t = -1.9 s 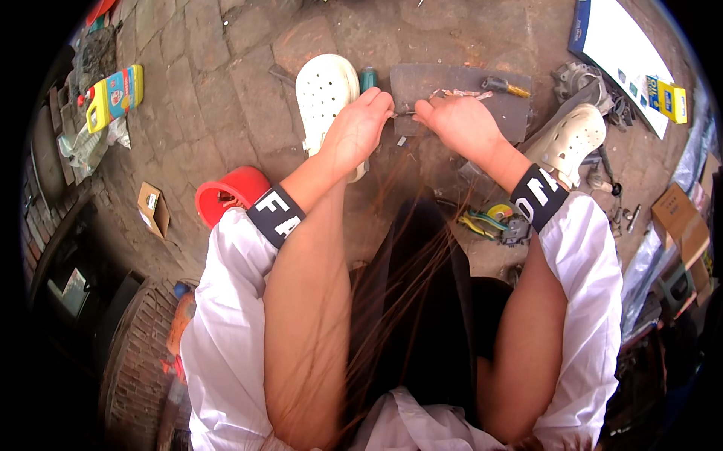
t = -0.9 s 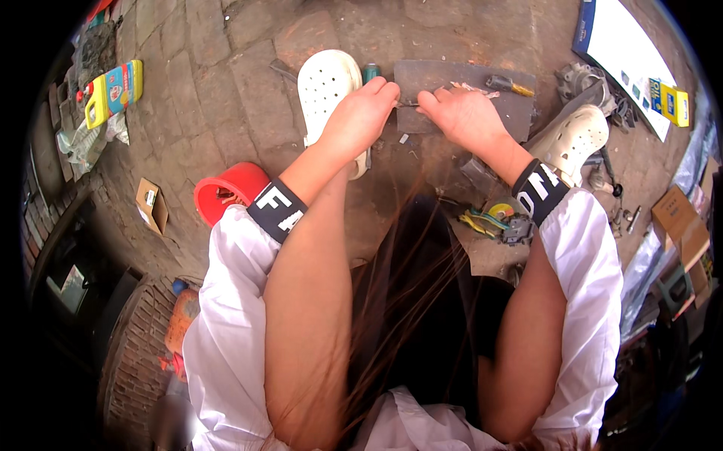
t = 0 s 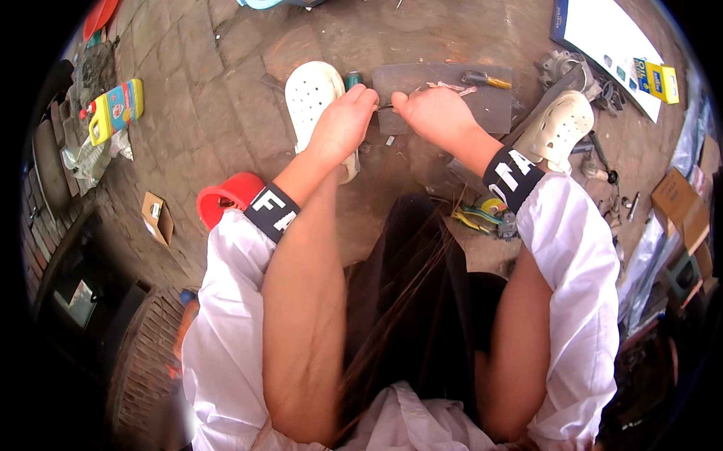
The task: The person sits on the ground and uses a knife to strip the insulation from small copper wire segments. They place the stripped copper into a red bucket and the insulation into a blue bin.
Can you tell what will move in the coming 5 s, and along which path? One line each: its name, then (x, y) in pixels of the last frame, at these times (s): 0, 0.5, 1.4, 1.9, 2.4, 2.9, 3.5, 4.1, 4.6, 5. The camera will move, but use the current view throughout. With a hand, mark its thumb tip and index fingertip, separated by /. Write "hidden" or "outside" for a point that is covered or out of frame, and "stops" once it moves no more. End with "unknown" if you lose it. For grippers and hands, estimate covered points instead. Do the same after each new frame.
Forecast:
slim metal knife: (386, 106) (381, 108) (541, 62) (497, 41) stops
long-handled sledgehammer: (511, 135) (511, 135) (511, 135) (511, 135) (526, 136) (484, 166) (338, 101) (363, 147) (431, 121) (378, 126)
small copper wire segment: (377, 108) (379, 108) (403, 115) (406, 107) (410, 99) (413, 90) (391, 89) stops
left hand: (369, 110)/(372, 104) (365, 112)/(370, 105) (394, 118)/(392, 115) (451, 358)/(436, 355) (398, 363)/(384, 351) (405, 109)/(402, 100) (368, 85)/(353, 93) (374, 76)/(363, 82) (376, 76)/(368, 80) (378, 79)/(372, 81)
right hand: (415, 111)/(414, 106) (409, 113)/(409, 108) (539, 65)/(539, 53) (497, 145)/(504, 140) (484, 165)/(484, 158) (474, 186)/(480, 167) (444, 93)/(461, 95) (426, 120)/(427, 142) (458, 101)/(463, 102) (425, 106)/(426, 118)

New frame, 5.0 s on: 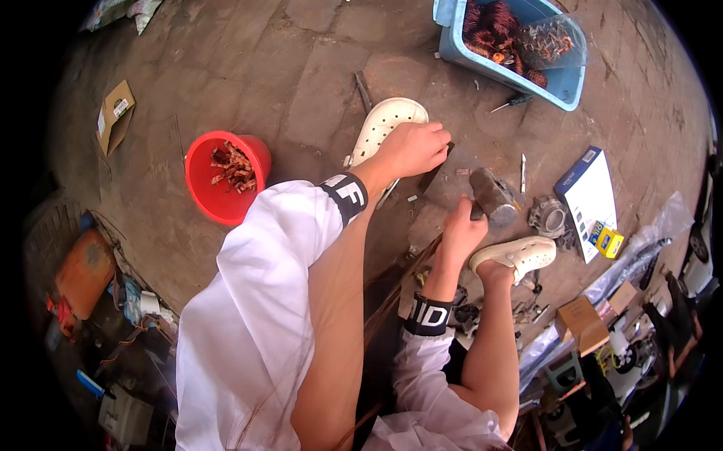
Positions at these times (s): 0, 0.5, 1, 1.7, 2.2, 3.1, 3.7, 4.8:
long-handled sledgehammer: (479, 210) (490, 210) (485, 208) (498, 216) (493, 213) (503, 213) (486, 208) (454, 202)
right hand: (466, 194)/(460, 201) (474, 194)/(470, 206) (470, 193)/(465, 196) (480, 192)/(478, 191) (480, 194)/(481, 195) (477, 193)/(479, 191) (469, 186)/(467, 189) (440, 191)/(440, 193)

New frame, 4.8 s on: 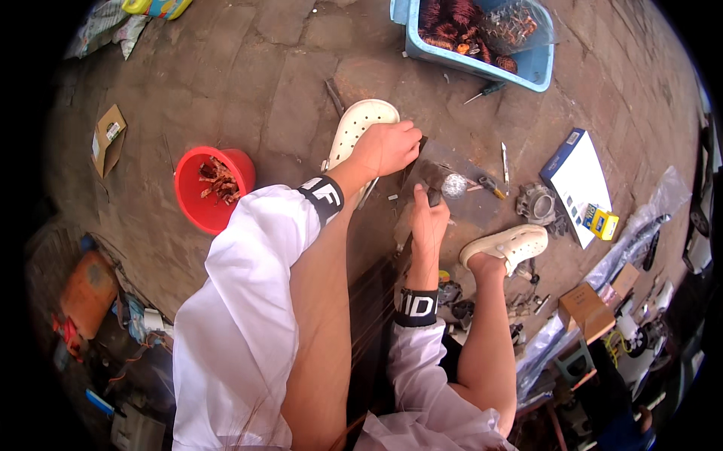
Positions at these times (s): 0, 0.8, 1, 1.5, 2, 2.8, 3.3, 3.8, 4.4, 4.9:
slim metal knife: (504, 161) (504, 161) (504, 161) (504, 161) (504, 161) (501, 156) (455, 183) (440, 171) stops
long-handled sledgehammer: (435, 194) (460, 246) (447, 243) (427, 227) stops
small copper wire segment: hidden (444, 164) (438, 171) (458, 186) (459, 191) (425, 156) (430, 154) (430, 160) stops
left hand: (417, 143)/(410, 142) (424, 173)/(432, 163) (430, 170)/(432, 163) (454, 178)/(454, 179) (452, 186)/(454, 186) (419, 158)/(420, 153) (424, 156)/(427, 151) stops
right hand: (421, 185)/(422, 187) (457, 233)/(451, 237) (446, 233)/(445, 239) (466, 192)/(456, 185) (465, 192)/(456, 187) (502, 163)/(508, 164) (459, 192)/(468, 184) (441, 183)/(452, 184) stops

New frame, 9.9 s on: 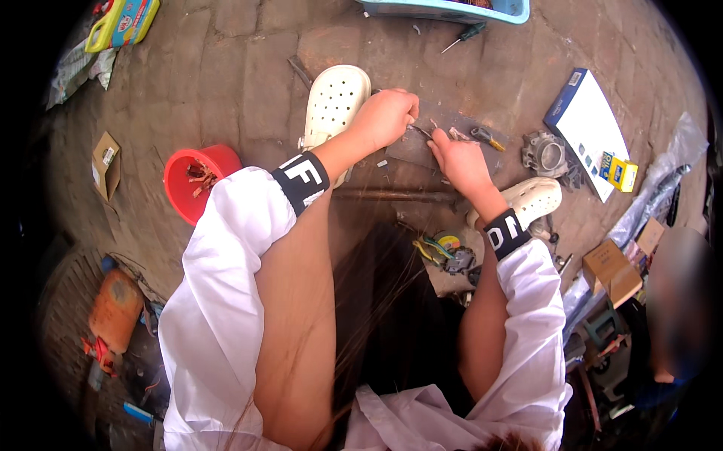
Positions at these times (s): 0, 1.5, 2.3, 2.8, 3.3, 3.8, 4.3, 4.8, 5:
slim metal knife: (425, 132) (425, 131) (429, 131) (431, 131) (427, 135) (497, 166) (402, 418) (240, 398) (281, 391)
small copper wire segment: (411, 124) (413, 123) (416, 123) (418, 123) (415, 126) (413, 117) (275, 252) (215, 339) (218, 299)
left hand: (408, 120)/(410, 114) (410, 117)/(411, 113) (410, 117)/(412, 114) (411, 118)/(412, 115) (410, 117)/(411, 114) (410, 109)/(410, 105) (245, 260)/(247, 233) (209, 341)/(207, 333) (215, 301)/(213, 297)
right hand: (431, 146)/(441, 143) (429, 146)/(440, 144) (435, 143)/(447, 142) (436, 145)/(447, 143) (434, 145)/(445, 143) (491, 177)/(502, 170) (360, 418)/(323, 390) (233, 397)/(245, 398) (270, 387)/(273, 388)

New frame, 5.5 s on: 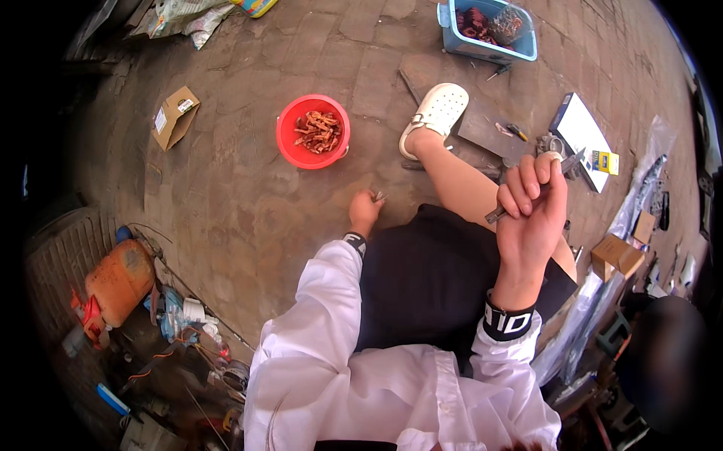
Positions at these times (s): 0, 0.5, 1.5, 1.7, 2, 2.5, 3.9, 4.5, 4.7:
slim metal knife: (544, 180) (541, 182) (531, 161) (513, 159) (387, 210) (366, 244) (391, 267) (387, 278) (387, 277)
small copper wire segment: (378, 196) (374, 200) (384, 167) (389, 151) (338, 217) (328, 255) (346, 287) (345, 280) (345, 279)
left hand: (377, 201)/(369, 198) (372, 202)/(367, 200) (434, 119)/(438, 109) (396, 155)/(399, 134) (336, 222)/(343, 182) (319, 260)/(318, 242) (330, 281)/(324, 270) (337, 284)/(327, 280) (337, 284)/(326, 281)
right hand: (556, 161)/(541, 179) (547, 164)/(536, 179) (518, 155)/(509, 164) (492, 156)/(477, 161) (355, 216)/(357, 211) (337, 248)/(330, 249) (355, 278)/(349, 283) (352, 285)/(360, 282) (351, 282)/(357, 282)

